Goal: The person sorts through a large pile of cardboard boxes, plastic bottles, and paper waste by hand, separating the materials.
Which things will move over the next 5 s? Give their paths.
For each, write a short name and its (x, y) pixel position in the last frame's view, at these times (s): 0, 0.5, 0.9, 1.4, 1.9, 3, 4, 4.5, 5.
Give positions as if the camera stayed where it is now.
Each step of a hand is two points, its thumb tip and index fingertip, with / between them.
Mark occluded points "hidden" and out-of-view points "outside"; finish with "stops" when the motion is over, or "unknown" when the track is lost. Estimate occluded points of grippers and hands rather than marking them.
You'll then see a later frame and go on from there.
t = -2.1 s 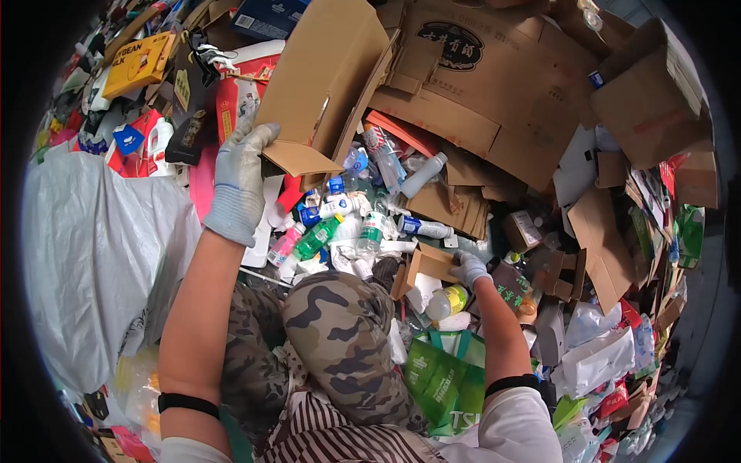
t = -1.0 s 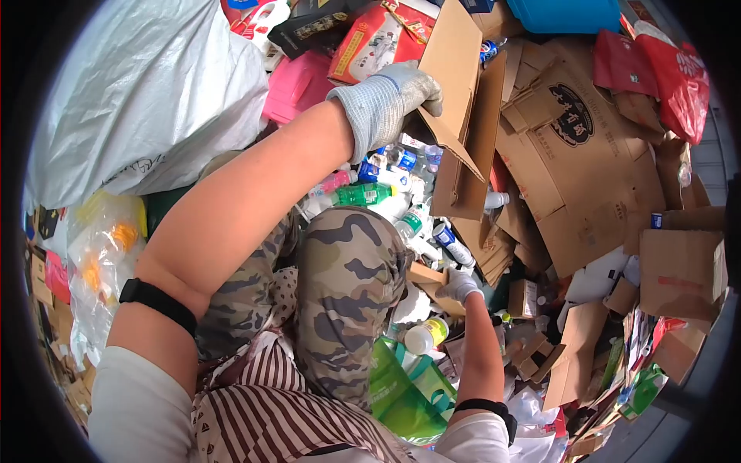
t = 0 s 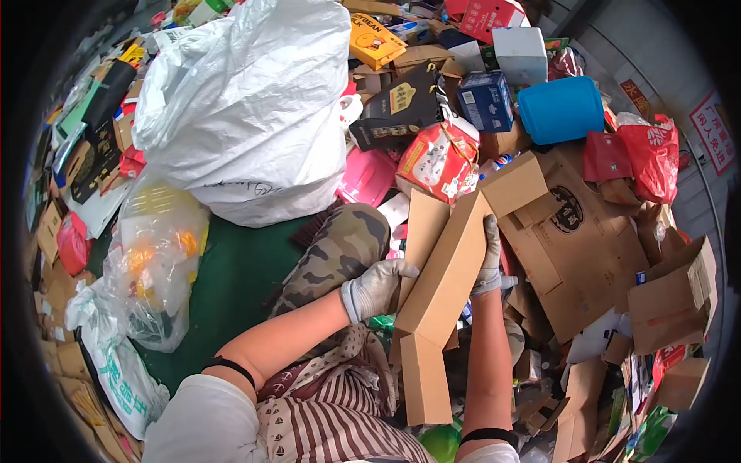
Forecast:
long brown cardboard box: (446, 278) (430, 267) (427, 273) (435, 244) (461, 300) hidden hidden hidden hidden
left hand: (414, 275)/(441, 264) (428, 282)/(415, 257) (422, 264)/(408, 249) (408, 261)/(403, 243) (442, 321)/(450, 287) (350, 221)/(357, 202) (494, 236)/(489, 234) (503, 241)/(502, 238) (506, 235)/(502, 232)
right hand: (490, 219)/(469, 211) (465, 222)/(464, 215) (448, 237)/(458, 223) (465, 247)/(455, 237) (486, 237)/(473, 229) (511, 333)/(507, 331) (515, 332)/(509, 333) (504, 344)/(490, 346) (501, 323)/(497, 324)

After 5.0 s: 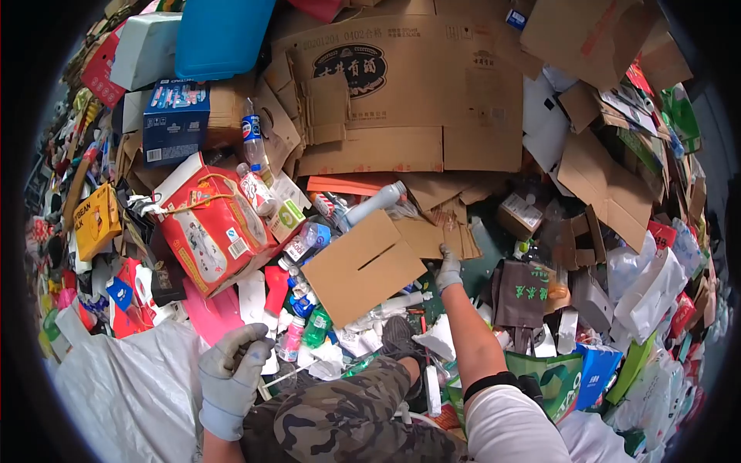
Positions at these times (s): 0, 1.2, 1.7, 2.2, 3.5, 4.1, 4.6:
plain flat cardboard sheet with a slit: (364, 267) (364, 267) (364, 267) (364, 267) (302, 248) (225, 296) (219, 296)
flattened box with blue print and white label: (438, 235) (495, 275) outside hidden hidden hidden hidden
left hand: (258, 344)/(258, 330) (222, 422)/(276, 396) unknown
right hand: (440, 245)/(439, 246) outside/(588, 456) unknown

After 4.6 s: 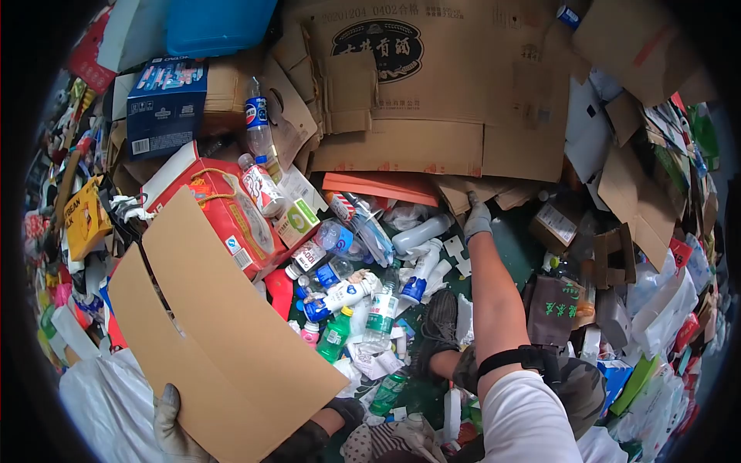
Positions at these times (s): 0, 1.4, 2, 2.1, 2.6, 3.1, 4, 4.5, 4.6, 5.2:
plain flat cardboard sheet with a slit: (220, 330) (216, 438) outside outside hidden hidden hidden hidden hidden hidden
torn brown cardboard piece: (480, 192) outside outside outside outside hidden hidden hidden hidden hidden
large cardboard box with yellow tape: (643, 49) (643, 49) (643, 49) (643, 49) (643, 49) (630, 71) (592, 127) (472, 251) (473, 271) (398, 259)
left hand: (170, 391)/(173, 359) (233, 447)/(219, 430) outside outside outside unknown
right hand: (471, 191)/(469, 194) outside outside outside outside unknown

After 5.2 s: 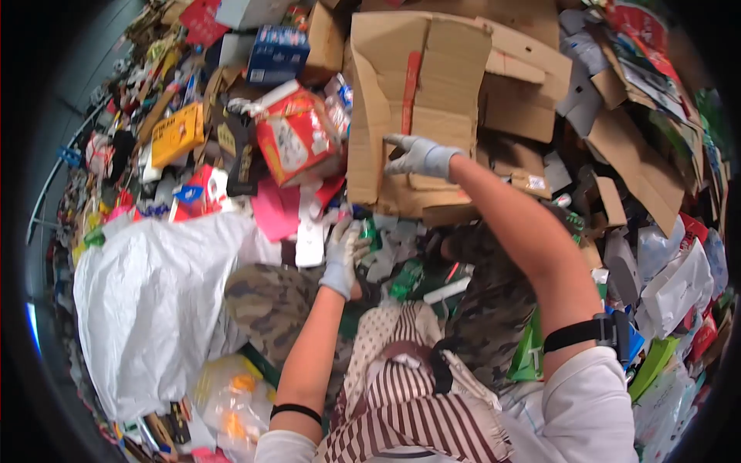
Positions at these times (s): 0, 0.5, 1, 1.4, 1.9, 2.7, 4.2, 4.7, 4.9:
large cardboard box with yellow tape: (417, 116) (348, 174) stops
folding knife with cream handle: hidden hidden hidden hidden hidden (330, 331) (328, 358) (332, 340) (351, 353)
left hand: (353, 226)/(349, 218) (386, 350)/(386, 339) (401, 341)/(400, 336) (405, 343)/(405, 333) (385, 341)/(384, 325) (328, 334)/(327, 322) (319, 327)/(334, 321) (327, 327)/(365, 317) (356, 363)/(377, 343)
right hand: (388, 169)/(387, 138) (389, 382)/(372, 381) (382, 355)/(374, 350) (393, 356)/(387, 350) (396, 388)/(370, 381) (358, 336)/(356, 324) (355, 272)/(348, 280) (357, 325)/(349, 316) (356, 328)/(347, 321)

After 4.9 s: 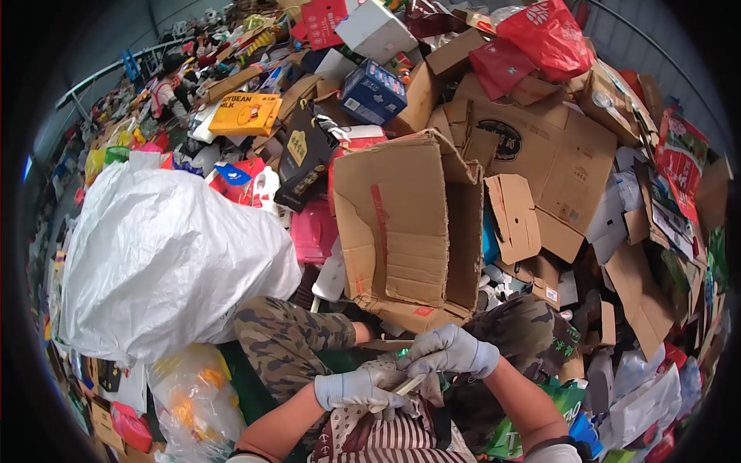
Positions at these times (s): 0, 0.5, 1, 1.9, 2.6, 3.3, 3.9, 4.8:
large cardboard box with yellow tape: (405, 229) (405, 229) (407, 229) (420, 176) (424, 273) (385, 273) (396, 278) (424, 273)
folding knife with cream handle: (399, 391) (448, 272) (501, 209) (571, 252) (524, 287) (429, 343) (456, 321) (430, 259)
left hand: (409, 400)/(419, 389) (409, 301)/(423, 299) (438, 248)/(451, 239) (386, 150)/(379, 146) (362, 229)/(386, 232) (284, 222)/(302, 225) (330, 235)/(317, 213) (414, 220)/(396, 206)
right hand: (414, 371)/(404, 363) (452, 259)/(430, 266) (514, 186)/(496, 191) (592, 230)/(583, 229) (496, 213)/(487, 208) (428, 352)/(429, 343) (459, 300)/(445, 309) (437, 263)/(450, 258)

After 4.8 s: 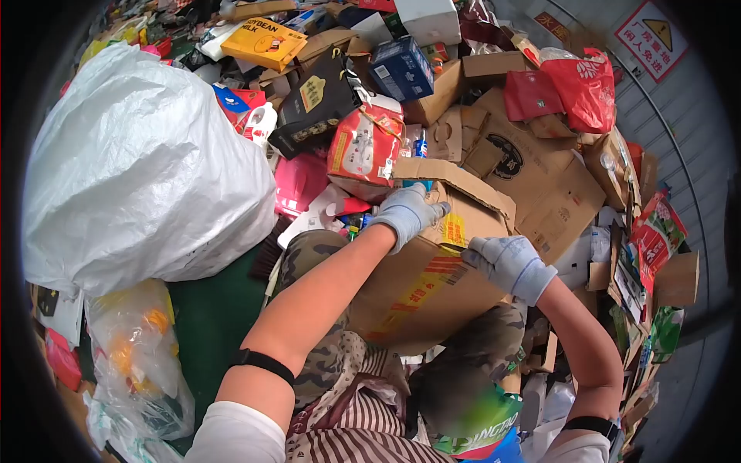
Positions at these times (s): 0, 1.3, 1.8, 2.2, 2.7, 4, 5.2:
large cardboard box with yellow tape: (434, 260) (432, 255) (442, 259) (441, 254) (437, 257) (443, 265) (426, 246)
folding knife with cream handle: (461, 250) (490, 271) (478, 248) (474, 259) (455, 285) (432, 306) (413, 294)
left hand: (443, 208)/(423, 188) (443, 206)/(416, 189) (450, 211)/(420, 190) (450, 211)/(420, 190) (442, 214)/(424, 195) (468, 228)/(466, 203) (446, 181)/(429, 161)
right hand: (469, 256)/(477, 255) (485, 294)/(507, 273) (483, 259)/(493, 250) (482, 265)/(484, 258) (467, 295)/(482, 287) (430, 316)/(423, 317) (406, 302)/(414, 305)

